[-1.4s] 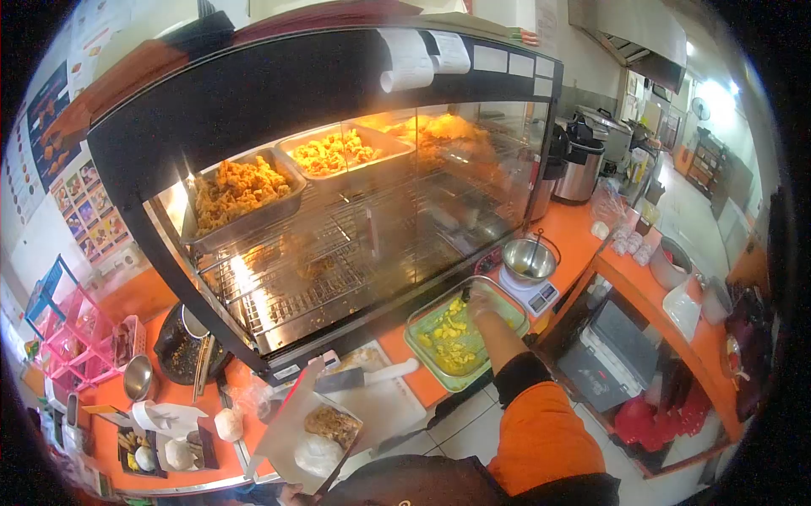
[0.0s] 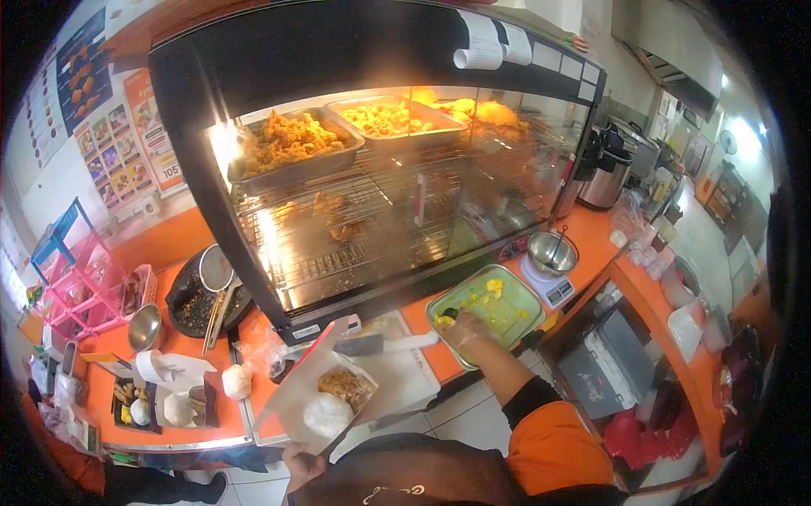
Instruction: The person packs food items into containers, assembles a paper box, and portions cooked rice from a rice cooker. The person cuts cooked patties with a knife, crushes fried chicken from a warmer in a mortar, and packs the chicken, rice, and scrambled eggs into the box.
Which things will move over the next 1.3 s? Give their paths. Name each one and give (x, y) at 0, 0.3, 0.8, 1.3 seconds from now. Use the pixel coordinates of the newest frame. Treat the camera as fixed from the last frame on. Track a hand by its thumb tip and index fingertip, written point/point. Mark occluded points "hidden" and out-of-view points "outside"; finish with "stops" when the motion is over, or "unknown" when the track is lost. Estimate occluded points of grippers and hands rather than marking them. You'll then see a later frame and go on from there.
open paper meal box with rice and chicken: (323, 398) (336, 383) (360, 372) (345, 383)
small black serving spoon: (450, 315) (457, 300) (316, 393) (432, 308)
scoop of scrambled eggs: (444, 321) (451, 305) (326, 409) (318, 407)
left hand: (302, 446)/(308, 418) (313, 426)/(317, 394) (331, 412)/(333, 381) (316, 424)/(323, 394)
right hand: (438, 322)/(468, 312) (441, 311)/(453, 309) (333, 399)/(315, 372) (430, 325)/(435, 310)

